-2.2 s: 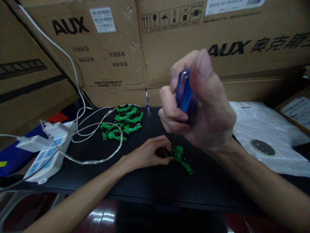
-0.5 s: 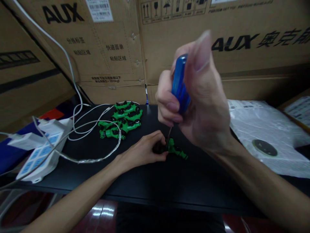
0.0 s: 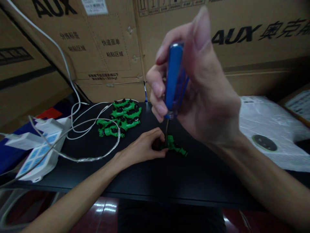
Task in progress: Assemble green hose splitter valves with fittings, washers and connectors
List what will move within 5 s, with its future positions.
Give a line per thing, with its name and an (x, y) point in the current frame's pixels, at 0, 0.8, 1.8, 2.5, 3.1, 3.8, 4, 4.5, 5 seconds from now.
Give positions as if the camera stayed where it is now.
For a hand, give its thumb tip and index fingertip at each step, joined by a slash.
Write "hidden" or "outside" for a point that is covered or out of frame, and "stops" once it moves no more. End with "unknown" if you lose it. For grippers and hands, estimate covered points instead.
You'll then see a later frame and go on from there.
blue-handled screwdriver: (174, 91) (178, 87) (178, 81) (172, 86) (172, 86) (171, 82) (172, 81) (170, 79) (167, 80)
left hand: (167, 151)/(165, 144) (168, 145)/(171, 143) (167, 141)/(170, 142) (167, 141)/(171, 143) (167, 141)/(172, 146) (168, 143)/(167, 142) (166, 140)/(169, 144) (167, 141)/(166, 142) (173, 148)/(167, 138)

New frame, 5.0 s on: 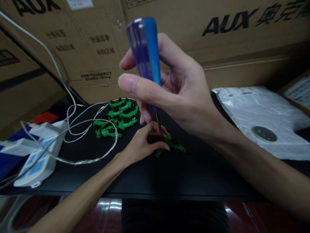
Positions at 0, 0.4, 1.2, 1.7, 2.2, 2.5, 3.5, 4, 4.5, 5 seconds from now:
blue-handled screwdriver: (150, 72) hidden (189, 70) (196, 73) hidden (196, 71) (202, 64) hidden (207, 70) (167, 71)
left hand: (171, 146)/(164, 136) (158, 127)/(171, 130) (171, 135)/(184, 137) (171, 138)/(183, 139) (183, 146)/(182, 143) (182, 148)/(183, 142) (178, 147)/(179, 144) (179, 147)/(180, 144) (177, 145)/(178, 143) (179, 145)/(177, 143)

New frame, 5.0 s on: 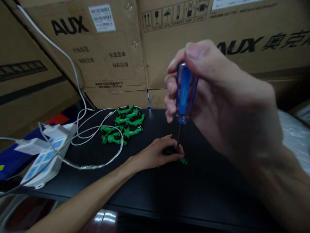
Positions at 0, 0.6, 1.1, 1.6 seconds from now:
blue-handled screwdriver: (184, 100) (193, 88) (198, 96) (201, 97)
left hand: (184, 159)/(182, 157) (179, 151)/(183, 148) (179, 150)/(183, 149) (181, 151)/(183, 150)

